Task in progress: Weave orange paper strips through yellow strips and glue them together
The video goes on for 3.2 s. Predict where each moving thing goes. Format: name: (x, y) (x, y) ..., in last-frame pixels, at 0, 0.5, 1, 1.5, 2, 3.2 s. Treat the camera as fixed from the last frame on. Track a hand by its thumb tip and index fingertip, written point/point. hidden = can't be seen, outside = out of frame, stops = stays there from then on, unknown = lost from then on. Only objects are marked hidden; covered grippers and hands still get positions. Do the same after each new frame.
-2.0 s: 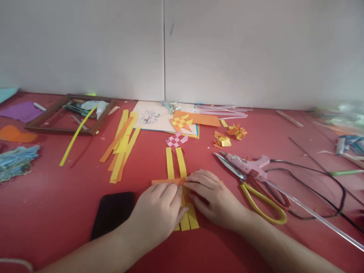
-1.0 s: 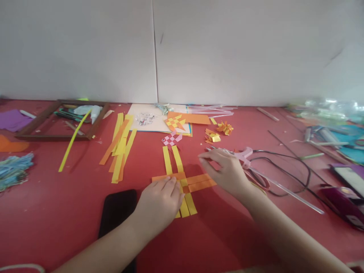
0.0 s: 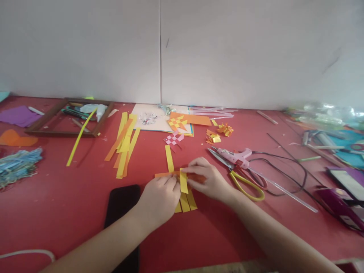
right hand: (188, 177)/(182, 172) (192, 184)/(187, 183) (194, 187)/(184, 187) (189, 161)/(189, 144) (182, 168)/(182, 141) (245, 155)/(233, 153)

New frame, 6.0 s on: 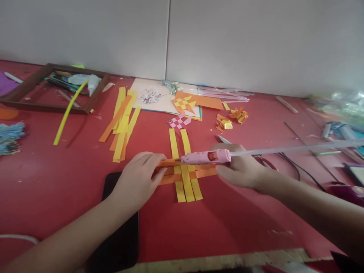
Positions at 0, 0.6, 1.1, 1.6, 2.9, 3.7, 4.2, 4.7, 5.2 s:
pink hot glue gun: (210, 158) (217, 159) (218, 153) (233, 166) (238, 161) stops
left hand: (162, 166)/(164, 159) (164, 169)/(168, 165) (168, 173)/(171, 165) (179, 188)/(180, 175) (185, 196)/(182, 184) (178, 185)/(178, 168) (177, 184)/(179, 167) (177, 186)/(179, 169) (179, 187)/(180, 170)

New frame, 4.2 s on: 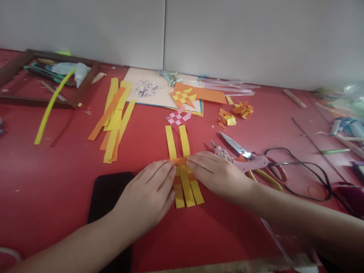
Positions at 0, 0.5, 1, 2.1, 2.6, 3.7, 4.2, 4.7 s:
left hand: (174, 187)/(177, 168) (174, 189)/(177, 170) (177, 191)/(178, 171) (187, 198)/(176, 169) (180, 192)/(180, 170) stops
right hand: (195, 168)/(187, 166) (195, 168)/(187, 166) (195, 168)/(188, 169) (191, 171)/(188, 171) (190, 171)/(189, 173) (195, 179)/(189, 168) stops

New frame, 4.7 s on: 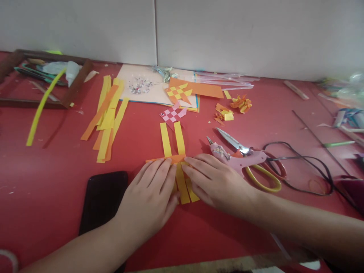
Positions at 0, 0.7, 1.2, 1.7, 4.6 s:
pink hot glue gun: (238, 159) (238, 159) (238, 159) (238, 159) (202, 156)
left hand: (175, 189)/(176, 166) (175, 189)/(176, 168) (183, 201)/(178, 175) (170, 189)/(176, 171) (192, 213)/(181, 175)
right hand: (192, 178)/(184, 167) (191, 179)/(184, 168) (191, 179)/(183, 168) (191, 179)/(186, 170) (212, 162)/(215, 165)

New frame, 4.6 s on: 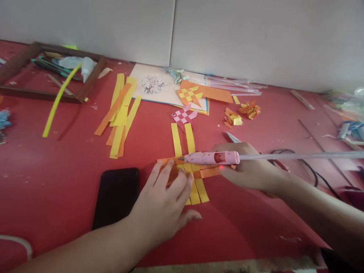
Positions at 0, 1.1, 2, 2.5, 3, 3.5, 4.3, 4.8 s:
pink hot glue gun: (214, 158) (217, 155) (264, 151) (281, 150) (285, 149) stops
right hand: (223, 165)/(226, 167) (228, 160)/(235, 165) unknown

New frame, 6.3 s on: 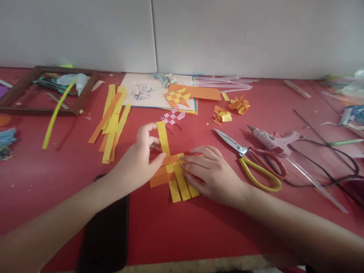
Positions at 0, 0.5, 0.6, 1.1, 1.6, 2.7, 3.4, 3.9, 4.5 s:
left hand: (164, 153)/(157, 128) (163, 162)/(167, 139) (161, 164)/(172, 144) (175, 183)/(178, 154) (175, 183)/(173, 168) (176, 196)/(168, 157) (169, 173)/(172, 161) (167, 173)/(171, 169) (168, 175)/(171, 172)
right hand: (188, 172)/(182, 170) (188, 171)/(182, 170) (188, 172)/(182, 170) (189, 172)/(183, 168) (188, 172)/(181, 168) (189, 173)/(182, 169) (181, 185)/(178, 176) (181, 165)/(177, 151) (187, 162)/(175, 139)

